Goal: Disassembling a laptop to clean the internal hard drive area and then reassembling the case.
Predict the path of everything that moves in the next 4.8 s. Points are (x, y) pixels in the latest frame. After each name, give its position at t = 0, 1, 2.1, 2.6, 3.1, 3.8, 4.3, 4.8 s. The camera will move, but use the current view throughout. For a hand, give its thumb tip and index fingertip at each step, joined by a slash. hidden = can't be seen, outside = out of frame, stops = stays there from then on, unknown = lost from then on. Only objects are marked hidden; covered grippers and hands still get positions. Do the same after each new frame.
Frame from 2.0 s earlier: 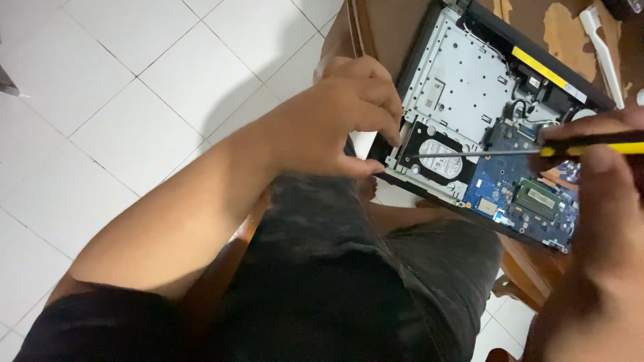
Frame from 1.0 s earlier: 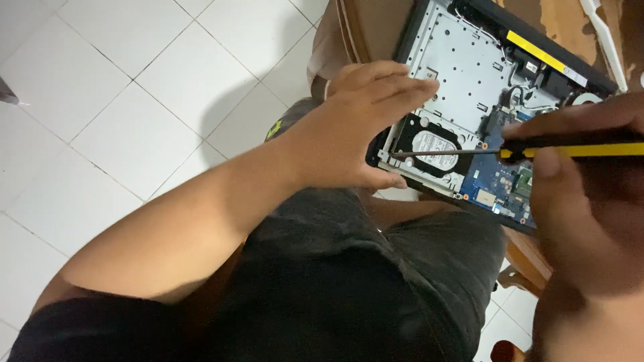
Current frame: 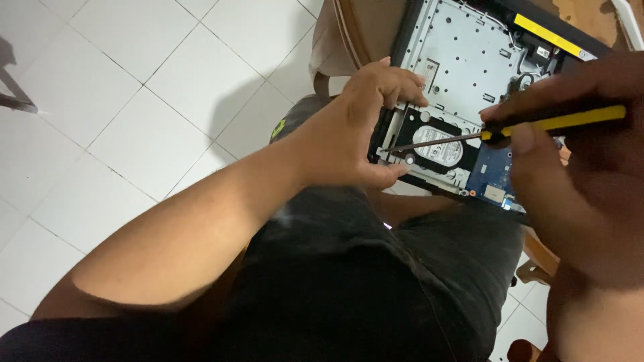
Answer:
yellow and black screwdriver: (503, 132) (481, 132) (499, 149) (490, 148) (489, 149) (460, 134) (480, 125) (466, 113)
opened black laptop: (485, 103) (476, 100) (489, 107) (485, 106) (483, 106) (506, 111) (548, 136) (548, 136)
left hand: (407, 170)/(411, 100) (404, 169)/(416, 104) (406, 169)/(414, 108) (403, 169)/(407, 109) (405, 168)/(406, 108) (409, 168)/(421, 105) (417, 153)/(435, 146) (418, 148)/(433, 144)
right hand: (521, 127)/(533, 94) (492, 129)/(509, 87) (508, 141)/(536, 112) (501, 147)/(533, 116) (503, 144)/(535, 115) (452, 134)/(477, 53) (427, 112)/(486, 49) (424, 83)/(472, 73)

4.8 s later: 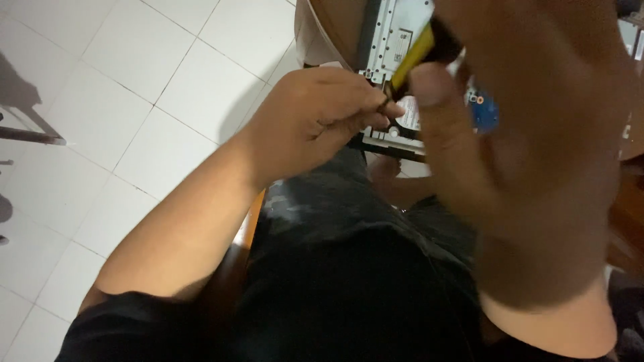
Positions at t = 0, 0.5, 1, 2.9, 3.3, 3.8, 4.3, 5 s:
yellow and black screwdriver: (408, 72) (398, 96) (420, 76) hidden outside outside outside outside
opened black laptop: (483, 82) (483, 82) (483, 82) (525, 64) (542, 69) (538, 70) (541, 72) outside
left hand: (380, 118)/(395, 112) (384, 128)/(401, 113) (381, 119)/(389, 119) (398, 155)/(414, 64) (396, 149)/(410, 67) (391, 144)/(402, 76) (391, 144)/(406, 76) (500, 122)/(515, 67)
right hand: (362, 50)/(404, 30) (372, 56)/(388, 46) (391, 74)/(397, 34) unknown

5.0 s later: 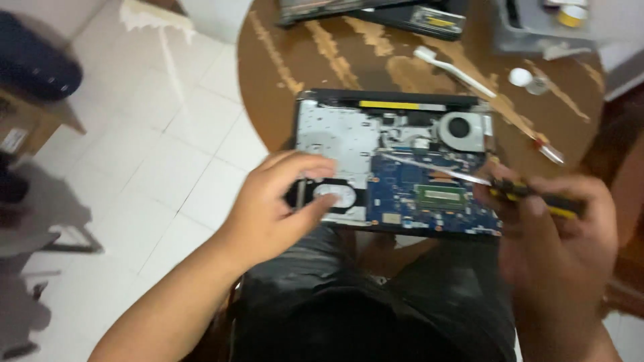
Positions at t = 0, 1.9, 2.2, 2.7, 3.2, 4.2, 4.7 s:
yellow and black screwdriver: (498, 187) (484, 231) (467, 229) (461, 220) (418, 187) (319, 156) (310, 155)
opened black laptop: (392, 161) (310, 197) (338, 183) (340, 180) (353, 166) (323, 167) (321, 165)
left hand: (335, 196)/(334, 165) (314, 239)/(320, 229) (334, 219)/(332, 212) (340, 222)/(334, 199) (291, 169)/(292, 160) (283, 172)/(296, 176) (287, 171)/(296, 176)
right hand: (532, 195)/(544, 191) (521, 221)/(506, 214) (494, 236)/(511, 229) (494, 234)/(507, 217) (445, 190)/(463, 182) (330, 148)/(333, 134) (320, 144)/(321, 129)

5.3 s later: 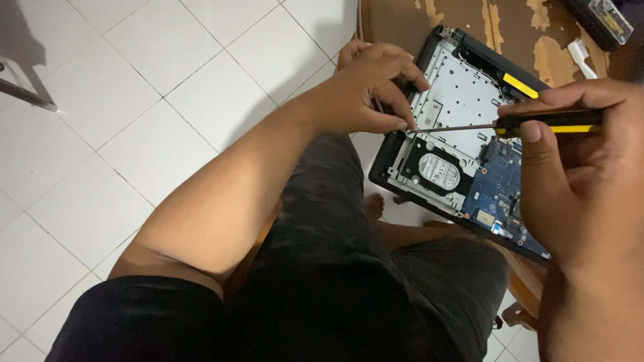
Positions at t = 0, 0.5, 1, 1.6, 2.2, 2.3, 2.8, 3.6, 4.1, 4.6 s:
yellow and black screwdriver: (505, 126) (504, 125) (504, 126) (505, 124) (507, 120) (504, 121) (501, 119) (487, 89) stops
left hand: (406, 120)/(413, 129) (406, 121)/(411, 128) (405, 120)/(410, 129) (408, 121)/(412, 128) (411, 125)/(413, 131) (411, 127)/(412, 130) (411, 124)/(413, 130) (433, 133)/(431, 133) (440, 124)/(463, 128) (439, 114)/(470, 121)
right hand: (534, 116)/(557, 102) (533, 117)/(559, 97) (532, 118)/(559, 101) (535, 116)/(557, 99) (537, 110)/(560, 93) (533, 110)/(553, 92) (522, 104)/(551, 90) (529, 77)/(526, 36) (533, 67)/(503, 35) (540, 73)/(506, 57)

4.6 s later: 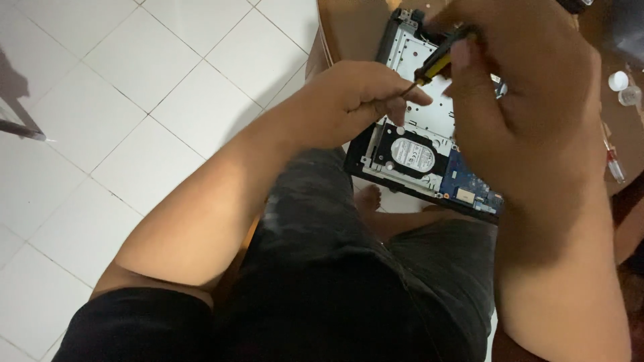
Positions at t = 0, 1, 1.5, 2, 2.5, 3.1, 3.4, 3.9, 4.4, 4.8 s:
yellow and black screwdriver: (427, 72) (432, 89) (421, 80) (445, 85) outside (606, 168) (621, 142) (608, 141) (596, 141) (596, 141)
white toothbrush: (507, 34) (507, 34) (507, 34) (507, 34) (507, 34) (507, 34) (507, 34) outside outside (554, 152)
opened black laptop: (465, 121) (465, 121) (465, 121) (465, 121) (471, 131) (482, 134) (477, 131) (471, 130) (464, 124) (467, 122)
left hand: (396, 99)/(428, 102) (413, 123)/(419, 98) (408, 117)/(409, 111) (400, 118)/(405, 114) (399, 196)/(417, 134) (420, 196)/(430, 138) (417, 190)/(430, 139) (414, 190)/(426, 131) (419, 193)/(423, 133) (424, 198)/(425, 133)
right hand: (474, 45)/(440, 34) (425, 41)/(436, 49) (438, 65)/(417, 15) (474, 61)/(472, 34) outside/(626, 189) (604, 182)/(613, 182) (610, 142)/(620, 138) (579, 54)/(583, 49) (643, 59)/(641, 52) (524, 205)/(524, 185)

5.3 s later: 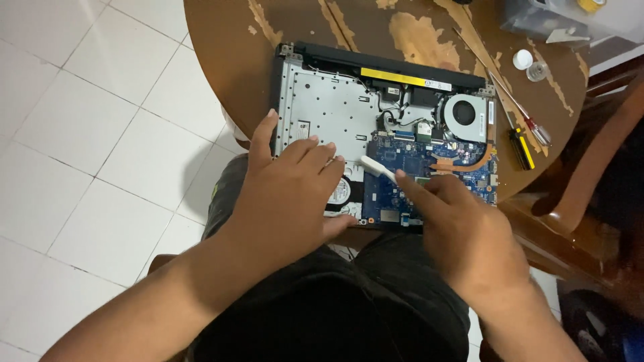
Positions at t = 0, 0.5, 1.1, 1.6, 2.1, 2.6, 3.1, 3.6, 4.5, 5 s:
white toothbrush: (399, 179) (377, 170) (377, 163) (343, 158) (334, 124) (343, 100) (338, 65) (376, 79) (393, 75) (495, 101)
opened black laptop: (385, 141) (371, 136) (366, 134) (364, 133) (357, 138) (357, 137) (357, 140) (355, 139) (363, 137) (373, 140)
left hand: (353, 223)/(337, 166) (352, 209)/(337, 171) (343, 203)/(336, 179) (333, 203)/(335, 176) (331, 199)/(333, 178) (338, 202)/(335, 180) (339, 204)/(337, 179) (336, 206)/(335, 181) (334, 200)/(333, 178) (327, 196)/(331, 180)
right hand: (440, 217)/(402, 176) (414, 201)/(377, 166) (420, 182)/(376, 160) (389, 173)/(343, 154) (362, 147)/(326, 132) (367, 124)/(336, 103) (356, 75)/(348, 81) (412, 99)/(372, 78) (430, 101)/(389, 71) (524, 118)/(500, 104)

